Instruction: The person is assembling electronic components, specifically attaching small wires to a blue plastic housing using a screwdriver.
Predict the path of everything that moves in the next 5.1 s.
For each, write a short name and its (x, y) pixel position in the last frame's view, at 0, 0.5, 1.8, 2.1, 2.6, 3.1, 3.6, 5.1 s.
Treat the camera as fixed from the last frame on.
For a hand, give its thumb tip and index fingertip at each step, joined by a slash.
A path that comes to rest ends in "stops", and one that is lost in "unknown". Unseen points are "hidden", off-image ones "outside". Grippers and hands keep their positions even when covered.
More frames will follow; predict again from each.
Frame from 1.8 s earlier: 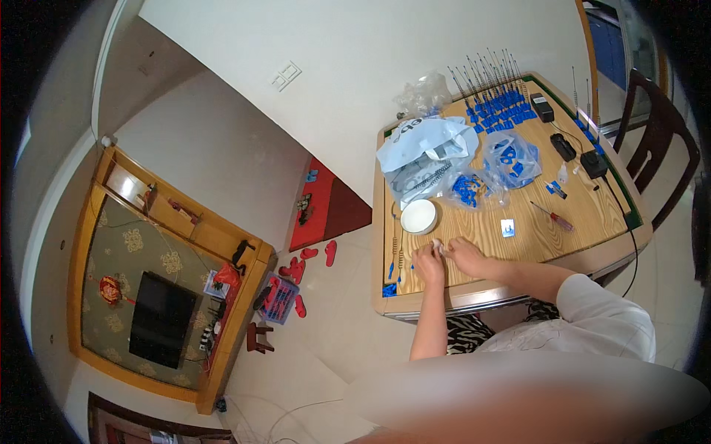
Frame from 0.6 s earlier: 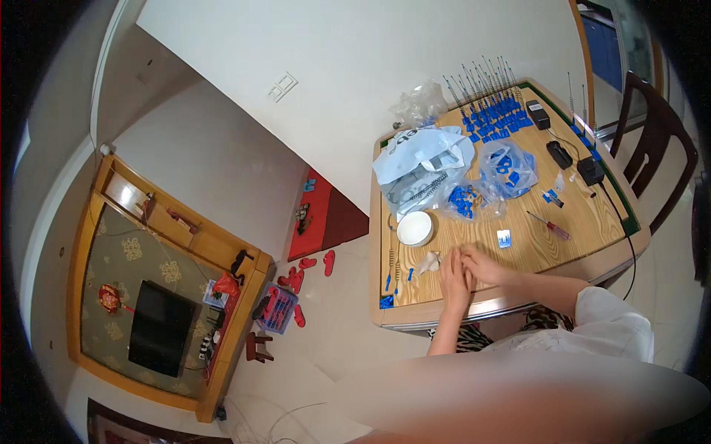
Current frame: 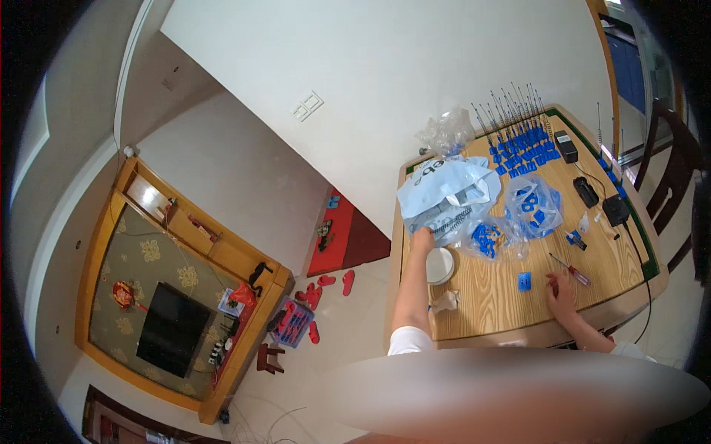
metal antenna rod with coil spring: hidden hidden (525, 274) (555, 274) (556, 276) (509, 280) stops
tiny blue plastic cap: hidden hidden hidden hidden (482, 252) (493, 297) stops
left hand: (431, 235)/(430, 230) (428, 233)/(427, 231) (499, 290)/(498, 284) (483, 252)/(485, 248) (486, 256)/(486, 252) (494, 303)/(492, 297) stops
right hand: (550, 286)/(550, 276) (549, 290)/(549, 278) (517, 286)/(517, 285) (542, 284)/(544, 282) (544, 281)/(544, 279) (503, 293)/(501, 291) stops

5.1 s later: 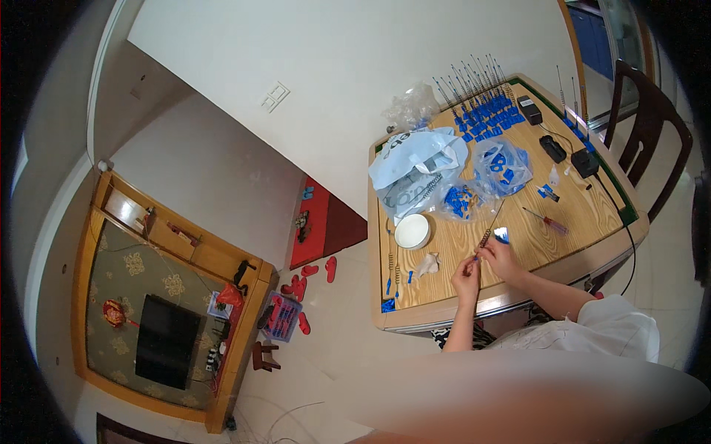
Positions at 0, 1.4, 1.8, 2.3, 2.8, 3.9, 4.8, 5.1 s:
metal antenna rod with coil spring: (485, 238) (524, 229) (537, 230) (533, 228) (470, 208) (410, 206) (419, 189) (422, 194)
blue cylindrical connector sleeve: hidden hidden hidden (467, 203) (462, 248) (436, 235) (427, 230) (428, 233)
tiny blue plastic cap: (477, 256) hidden hidden hidden (467, 239) hidden hidden hidden
left hand: (477, 261)/(474, 256) (475, 236)/(474, 229) (466, 207)/(467, 205) (468, 208)/(464, 199) (465, 252)/(459, 246) (440, 244)/(437, 233) (431, 240)/(425, 235) (429, 240)/(425, 236)
right hand: (484, 249)/(483, 248) (513, 238)/(511, 235) (529, 237)/(527, 235) (528, 237)/(527, 234) (471, 232)/(469, 226) (429, 233)/(430, 225) (422, 222)/(429, 221) (426, 225)/(428, 221)

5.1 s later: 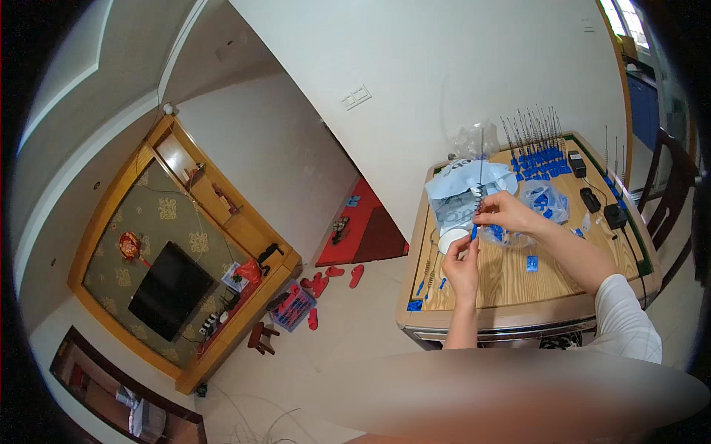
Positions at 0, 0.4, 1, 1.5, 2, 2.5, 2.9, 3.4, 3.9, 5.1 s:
metal antenna rod with coil spring: (479, 196) (472, 191) (470, 194) (471, 196) (508, 208) (506, 211) (496, 222) (511, 252) (498, 258) (539, 262)
blue cylindrical connector sleeve: (474, 233) (475, 231) (473, 233) (474, 235) (482, 243) (482, 244) (483, 255) (489, 271) hidden hidden
left hand: (475, 239)/(472, 235) (476, 239)/(474, 235) (475, 240)/(473, 237) (477, 241)/(475, 238) (479, 253)/(476, 247) (479, 253)/(477, 246) (483, 261)/(480, 258) (488, 276)/(485, 273) (498, 275)/(495, 271) (495, 275)/(492, 274)
right hand: (477, 221)/(478, 221) (477, 223)/(477, 222) (474, 225)/(476, 224) (475, 226)/(477, 226) (491, 237)/(490, 236) (491, 239)/(489, 236) (491, 248)/(490, 246) (507, 267)/(509, 266) (500, 270)/(502, 269) (559, 255)/(561, 257)

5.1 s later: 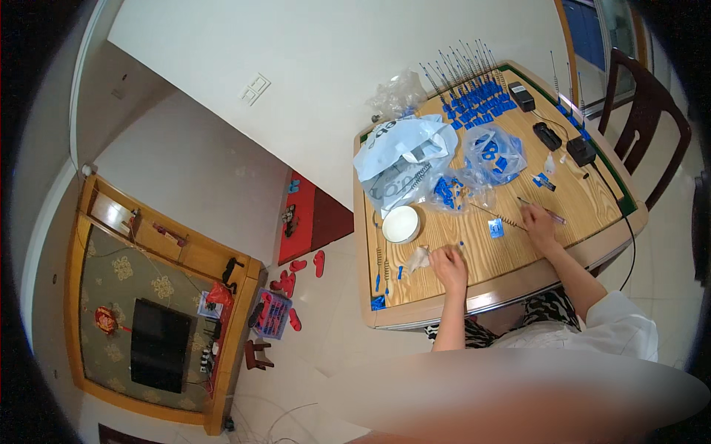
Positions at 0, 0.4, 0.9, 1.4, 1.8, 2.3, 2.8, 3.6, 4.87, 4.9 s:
left hand: (456, 248)/(452, 249) (441, 248)/(448, 257) (437, 250)/(435, 247) (452, 252)/(438, 243) (452, 252)/(442, 243) stops
right hand: (525, 210)/(527, 210) (534, 203)/(532, 206) (532, 208)/(530, 197) (469, 190)/(469, 188) (462, 187)/(461, 186) (455, 183)/(455, 181) (454, 186)/(457, 185) (456, 187)/(455, 185) (446, 189)/(445, 188) (446, 190)/(446, 189)

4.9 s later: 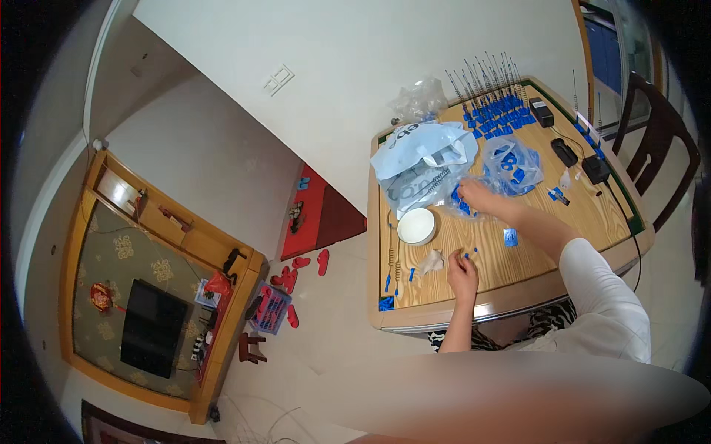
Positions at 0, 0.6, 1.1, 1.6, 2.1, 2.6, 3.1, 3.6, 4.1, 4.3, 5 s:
left hand: (467, 257)/(461, 250) (467, 257)/(462, 249) (469, 257)/(464, 249) (461, 258)/(453, 250) (463, 258)/(454, 251) (463, 257)/(454, 250) (464, 257)/(456, 250) (464, 256)/(456, 250) (463, 255)/(462, 255) (463, 254)/(463, 256) (459, 257)/(461, 265)
right hand: (465, 195)/(465, 194) (463, 196)/(464, 196) (462, 197)/(464, 195) (473, 241)/(474, 239) (476, 242)/(473, 237) (473, 198)/(473, 197) (471, 203)/(470, 199) (479, 232)/(480, 230) (513, 227)/(513, 207) (521, 245)/(520, 224) (542, 241)/(543, 228)

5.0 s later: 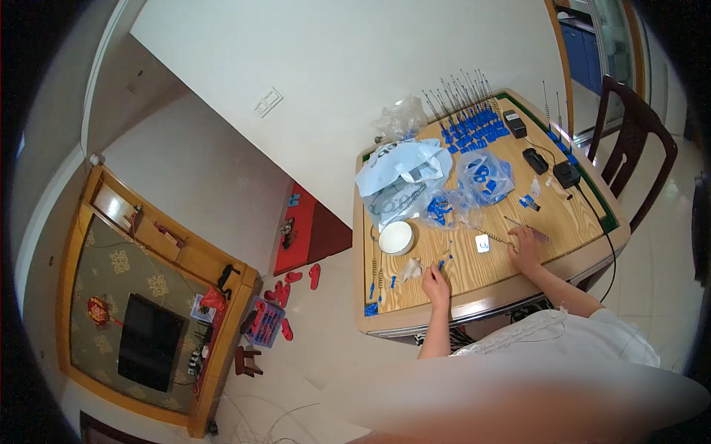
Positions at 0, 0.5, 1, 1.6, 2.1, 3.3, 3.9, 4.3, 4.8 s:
square blue plastic housing: (482, 243) (482, 243) (482, 243) (482, 243) (482, 243) (483, 242) (462, 280) (453, 287) (449, 284)
left hand: (434, 264)/(437, 272) (434, 266)/(438, 275) (390, 386)/(389, 387) (442, 281)/(435, 275) (447, 280)/(442, 274) (446, 280)/(442, 274) (437, 281)/(440, 276) (452, 286)/(452, 278) (450, 286)/(447, 277)
right hand: (512, 246)/(513, 234) (513, 247)/(513, 234) (512, 248)/(511, 236) (509, 251)/(507, 239) (510, 250)/(509, 237) (492, 255)/(480, 231) (473, 286)/(458, 265) (463, 294)/(448, 276) (455, 281)/(450, 270)

